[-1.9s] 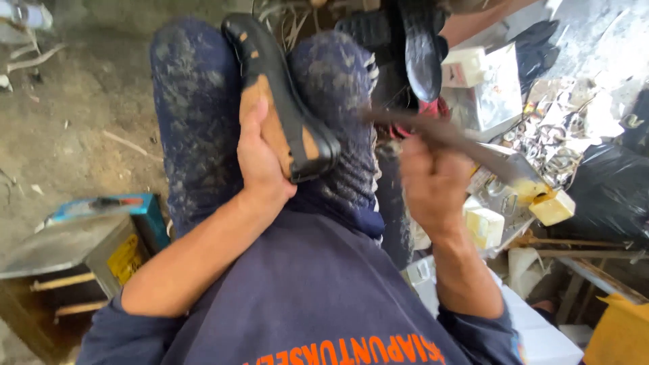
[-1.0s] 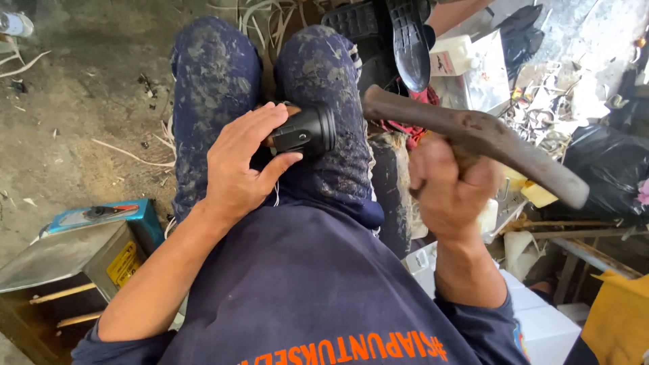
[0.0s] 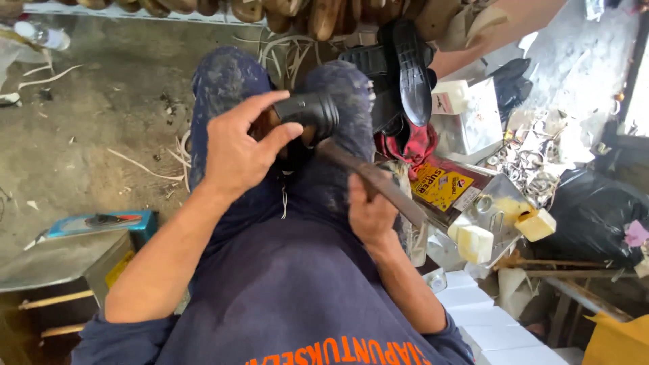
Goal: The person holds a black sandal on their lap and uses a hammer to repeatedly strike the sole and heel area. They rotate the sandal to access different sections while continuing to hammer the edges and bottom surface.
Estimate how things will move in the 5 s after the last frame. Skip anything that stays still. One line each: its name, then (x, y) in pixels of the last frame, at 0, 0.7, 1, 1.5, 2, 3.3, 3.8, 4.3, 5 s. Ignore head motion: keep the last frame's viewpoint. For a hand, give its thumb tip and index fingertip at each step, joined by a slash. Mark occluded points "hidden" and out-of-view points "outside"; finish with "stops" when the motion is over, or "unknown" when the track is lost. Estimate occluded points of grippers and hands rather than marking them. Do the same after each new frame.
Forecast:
black sandal on wooden last: (301, 122) (287, 127) (287, 122) (281, 121) (280, 125) (319, 168) (303, 156) stops
cobbler's hammer: (373, 180) (462, 176) (426, 165) (412, 149) (337, 182) (449, 179) (404, 71) (414, 41) (385, 11)
left hand: (293, 128)/(280, 95) (230, 121)/(210, 110) (232, 117)/(218, 104) (231, 111)/(227, 101) (183, 125)/(233, 107) (307, 196)/(311, 142) (314, 186)/(286, 137) (307, 186)/(282, 138) (305, 180)/(286, 136)
right hand: (354, 177)/(369, 171) (434, 182)/(406, 184) (379, 161)/(383, 165) (374, 139)/(374, 141) (304, 168)/(319, 169) (430, 174)/(422, 174) (416, 68)/(395, 105) (399, 48)/(391, 68) (342, 49)/(342, 52)

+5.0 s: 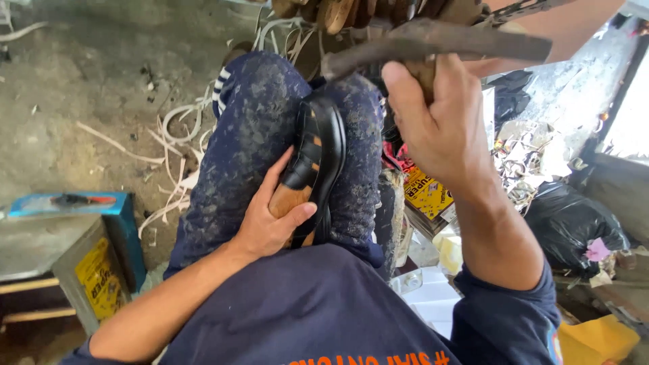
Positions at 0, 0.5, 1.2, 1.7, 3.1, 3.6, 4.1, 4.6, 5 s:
black sandal on wooden last: (312, 170) (311, 166) (311, 169) (309, 166) (308, 132) (311, 132) (339, 188) (330, 175) (331, 169)
cobbler's hammer: (431, 46) (437, 61) (450, 133) (450, 150) (432, 172) (457, 210) (456, 209) (436, 209) (406, 219)
left hand: (313, 205)/(293, 149) (311, 203)/(290, 149) (314, 202)/(290, 147) (312, 200)/(288, 144) (301, 141)/(290, 110) (299, 125)/(303, 111) (340, 245)/(338, 206) (331, 193)/(324, 157) (330, 186)/(327, 150)
right hand: (376, 81)/(372, 79) (387, 92)/(386, 95) (417, 146)/(411, 157) (406, 150)/(400, 162) (395, 175)/(387, 206) (415, 207)/(401, 224) (435, 208)/(424, 221) (419, 207)/(417, 210) (385, 214)/(392, 206)

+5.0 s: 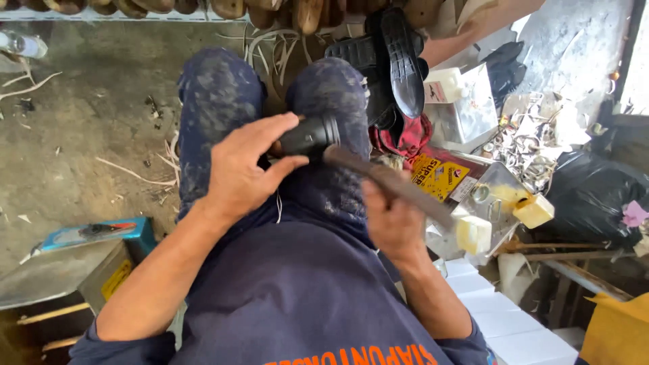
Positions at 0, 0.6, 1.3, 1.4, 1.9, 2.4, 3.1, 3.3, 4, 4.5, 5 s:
black sandal on wooden last: (302, 138) (296, 148) (274, 106) (276, 106) (276, 108) (275, 96) (283, 99) (278, 101) (267, 139) (252, 151) (257, 152)
cobbler's hammer: (391, 185) (394, 117) (404, 107) (408, 73) (420, 66) (445, 104) (442, 176) (369, 200) (436, 171) (383, 164) (367, 192)
left hand: (306, 156)/(296, 120) (283, 114)/(267, 104) (293, 122)/(263, 99) (293, 125)/(263, 100) (293, 124)/(264, 95) (288, 110)/(259, 90) (274, 81)/(270, 79) (264, 80)/(269, 84) (333, 160)/(344, 104) (351, 149)/(332, 117) (346, 148)/(332, 110)
right hand: (369, 182)/(377, 175) (362, 120)/(356, 131) (388, 115)/(370, 119) (380, 83)/(363, 95) (392, 76)/(369, 86) (391, 123)/(387, 152) (413, 184)/(388, 207) (349, 199)/(350, 187) (419, 174)/(411, 172) (375, 158)/(378, 160) (372, 190)/(378, 221)

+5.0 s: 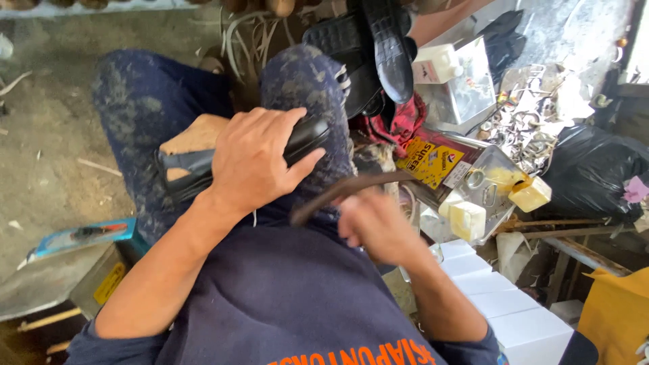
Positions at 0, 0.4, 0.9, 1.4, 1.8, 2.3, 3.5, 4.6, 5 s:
black sandal on wooden last: (233, 152) (259, 152) (259, 152) (259, 152) (259, 152) (259, 152) (256, 158) (246, 163) (244, 159)
cobbler's hammer: (350, 191) (335, 206) (335, 206) (335, 206) (335, 206) (335, 206) (399, 205) (357, 203) (420, 173)
loose black rubber sole: (389, 49) (389, 49) (402, 40) (406, 36) (264, 287) outside (78, 323) stops
left hand: (321, 149)/(304, 108) (311, 163)/(287, 97) (202, 144)/(181, 89) (137, 168)/(123, 134) (203, 273)/(237, 197) outside (301, 175)/(291, 132) (329, 161)/(296, 137) (330, 159)/(294, 135)
right hand: (353, 193)/(360, 224) (373, 62)/(407, 28) (417, 62)/(437, 32) (393, 45)/(403, 33) (315, 219)/(294, 219) (237, 252)/(229, 216) (381, 203)/(373, 208) (357, 185)/(354, 187) (377, 174)/(380, 173)

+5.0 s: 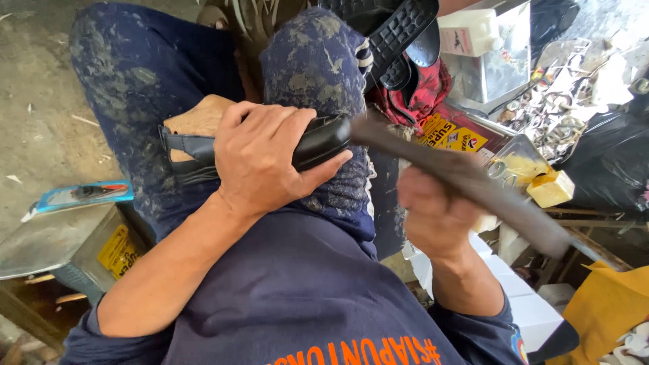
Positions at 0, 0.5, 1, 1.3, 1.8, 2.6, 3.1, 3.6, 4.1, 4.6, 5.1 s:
black sandal on wooden last: (248, 140) (253, 141) (280, 169) (279, 159) (276, 167) (268, 170) (276, 167) (272, 164) (272, 165) (269, 161) (251, 170)
cobbler's hammer: (456, 177) (440, 153) (471, 142) (492, 256) (469, 322) (528, 298) (430, 261) (403, 270) (462, 273) (408, 251) (463, 304)
left hand: (352, 154)/(310, 120) (354, 154)/(313, 121) (356, 216)/(316, 155) (344, 234)/(315, 180) (341, 240)/(316, 191) (330, 237)/(294, 203) (336, 194)/(321, 169) (342, 198)/(319, 163) (336, 185)/(319, 168) (343, 188)/(322, 162) (318, 230)/(291, 202)
right hand: (404, 173)/(407, 171) (415, 155)/(407, 195) (448, 144)/(433, 170) (450, 257)/(443, 249) (421, 306)/(432, 300) (476, 263)/(510, 248) (392, 262)/(408, 244) (362, 258)/(383, 240) (408, 262)/(411, 260) (364, 249)/(385, 231) (412, 300)/(404, 301)

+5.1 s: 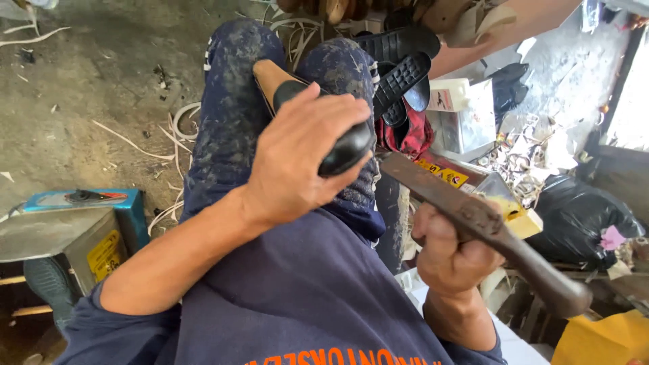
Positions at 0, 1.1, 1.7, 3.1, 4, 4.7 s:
black sandal on wooden last: (309, 117) (307, 121) (301, 122) (291, 128) stops
cobbler's hammer: (479, 223) (432, 244) (424, 245) (408, 236) (393, 216) (431, 237)
left hand: (372, 148)/(363, 110) (362, 162)/(355, 127) (352, 178)/(340, 141) (328, 197)/(319, 167) (323, 191)/(303, 171) (325, 187)/(273, 148)
right hand: (442, 210)/(431, 225) (405, 231)/(424, 217) (388, 236)/(401, 227) (370, 235)/(379, 222) (365, 223)/(375, 207) (399, 240)/(392, 246)

